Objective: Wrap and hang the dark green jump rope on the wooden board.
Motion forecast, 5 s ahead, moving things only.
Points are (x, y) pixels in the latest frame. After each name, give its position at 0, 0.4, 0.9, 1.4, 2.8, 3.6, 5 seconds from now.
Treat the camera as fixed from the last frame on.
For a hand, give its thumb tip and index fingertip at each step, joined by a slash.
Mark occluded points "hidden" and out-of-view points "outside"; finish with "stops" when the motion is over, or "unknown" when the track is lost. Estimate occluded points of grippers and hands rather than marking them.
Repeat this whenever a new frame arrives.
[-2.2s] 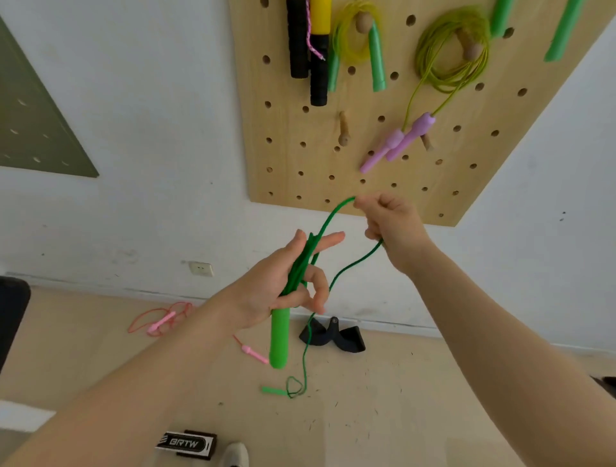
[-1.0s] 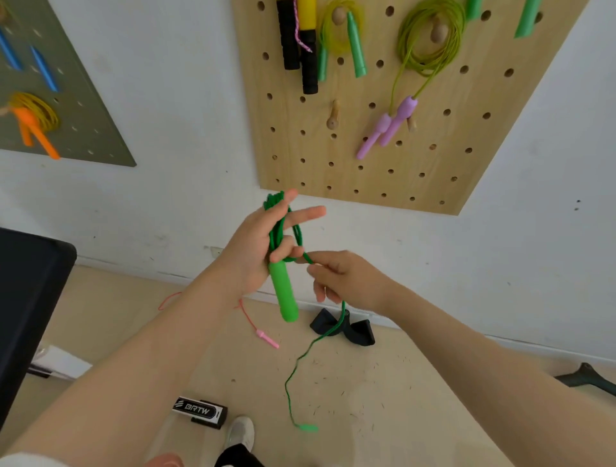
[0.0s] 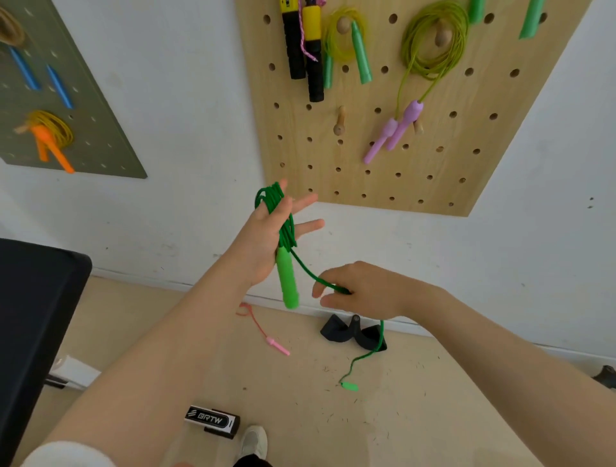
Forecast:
dark green jump rope: (283, 223) (316, 261) (287, 229) (322, 272) (318, 250) (338, 243) (300, 266)
left hand: (288, 194)/(284, 176) (314, 223)/(356, 247) (296, 194)/(308, 192) (306, 220)/(366, 273) (298, 210)/(289, 240) (318, 222)/(321, 245) (301, 231)/(297, 254)
right hand: (320, 293)/(318, 296) (345, 193)/(349, 205) (323, 286)/(309, 288) (349, 210)/(349, 227) (336, 254)/(318, 258) (348, 233)/(354, 245) (336, 240)/(342, 239)

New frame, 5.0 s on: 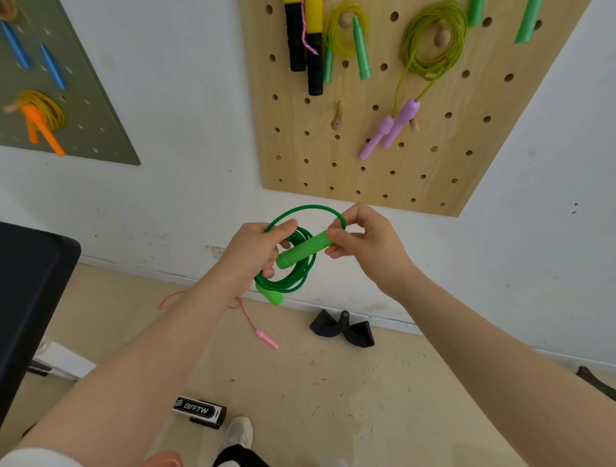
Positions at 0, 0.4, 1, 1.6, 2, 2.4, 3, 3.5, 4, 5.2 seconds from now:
dark green jump rope: (294, 255) (303, 259) (318, 247) (328, 253) (318, 216) (341, 74) outside outside outside outside
left hand: (296, 221)/(290, 244) (314, 217)/(310, 243) (311, 206)/(316, 233) (330, 218)/(327, 238) (326, 183)/(321, 202) (328, 63)/(330, 42) outside outside outside outside
right hand: (330, 230)/(335, 230) (309, 252)/(319, 226) (352, 202)/(316, 252) (355, 218)/(333, 252) (315, 213)/(309, 203) (353, 55)/(348, 62) outside outside outside outside

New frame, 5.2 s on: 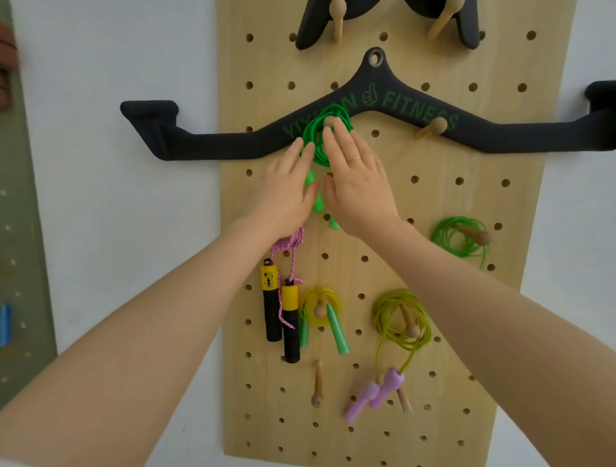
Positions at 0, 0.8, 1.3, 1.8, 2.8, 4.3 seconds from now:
dark green jump rope: (320, 140) (329, 147) (319, 206) (278, 277) (298, 221) (312, 148)
left hand: (319, 175)/(311, 136) (315, 132)/(299, 126) (305, 179)/(310, 191) (277, 246)/(280, 226) (299, 199)/(296, 185) (290, 174)/(283, 145)
right hand: (327, 169)/(329, 124) (339, 138)/(353, 120) (320, 187)/(320, 198) (270, 254)/(280, 257) (307, 189)/(304, 189) (314, 170)/(314, 158)

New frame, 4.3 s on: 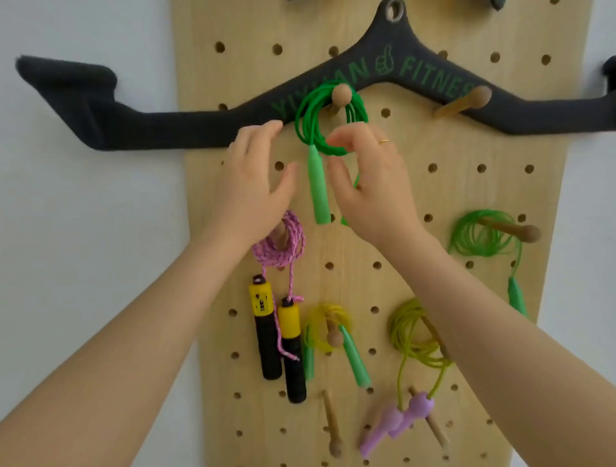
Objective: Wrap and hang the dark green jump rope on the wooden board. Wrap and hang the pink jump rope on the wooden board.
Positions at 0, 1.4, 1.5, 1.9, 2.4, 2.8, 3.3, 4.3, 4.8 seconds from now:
left hand: (294, 162)/(280, 122) outside outside outside outside outside outside outside outside
right hand: (334, 154)/(330, 138) outside outside outside outside outside outside outside outside

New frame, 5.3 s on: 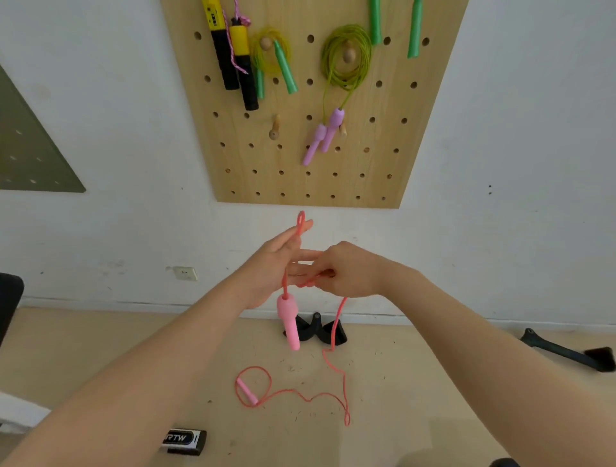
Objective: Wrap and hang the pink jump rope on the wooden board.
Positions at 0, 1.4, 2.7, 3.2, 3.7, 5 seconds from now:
pink jump rope with red cord: (322, 313) (283, 257) (343, 263) (317, 288) (331, 276) (333, 289)
left hand: (301, 234)/(315, 221) (216, 186)/(226, 176) (334, 195)/(368, 204) (303, 204)/(305, 207) (354, 228)/(363, 244) (348, 230)/(320, 264)
right hand: (316, 276)/(306, 287) (317, 259)/(312, 272) (360, 226)/(356, 242) (373, 296)/(372, 306) (351, 277)/(380, 263) (345, 268)/(334, 260)

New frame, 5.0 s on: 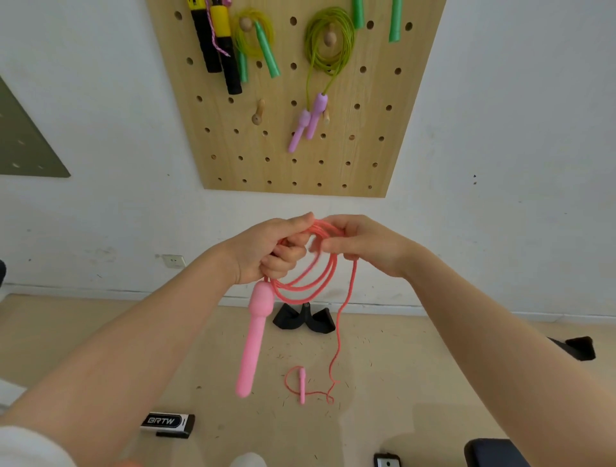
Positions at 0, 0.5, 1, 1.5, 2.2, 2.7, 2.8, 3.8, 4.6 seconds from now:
pink jump rope with red cord: (306, 270) (288, 220) (218, 257) (199, 257) (195, 256) (251, 231) (255, 229) (222, 223) (290, 218)
left hand: (316, 209)/(288, 242) (257, 172)/(287, 171) (215, 192)/(222, 190) (195, 209)/(192, 230) (196, 199)/(179, 232) (224, 174)/(216, 206) (227, 173)/(220, 210) (243, 193)/(247, 177) (272, 166)/(278, 198)
right hand: (313, 247)/(305, 240) (314, 202)/(301, 218) (251, 271)/(253, 280) (198, 215)/(213, 194) (205, 221)/(211, 222) (244, 199)/(242, 206) (261, 215)/(258, 221) (271, 245)/(274, 260) (287, 165)/(288, 166)

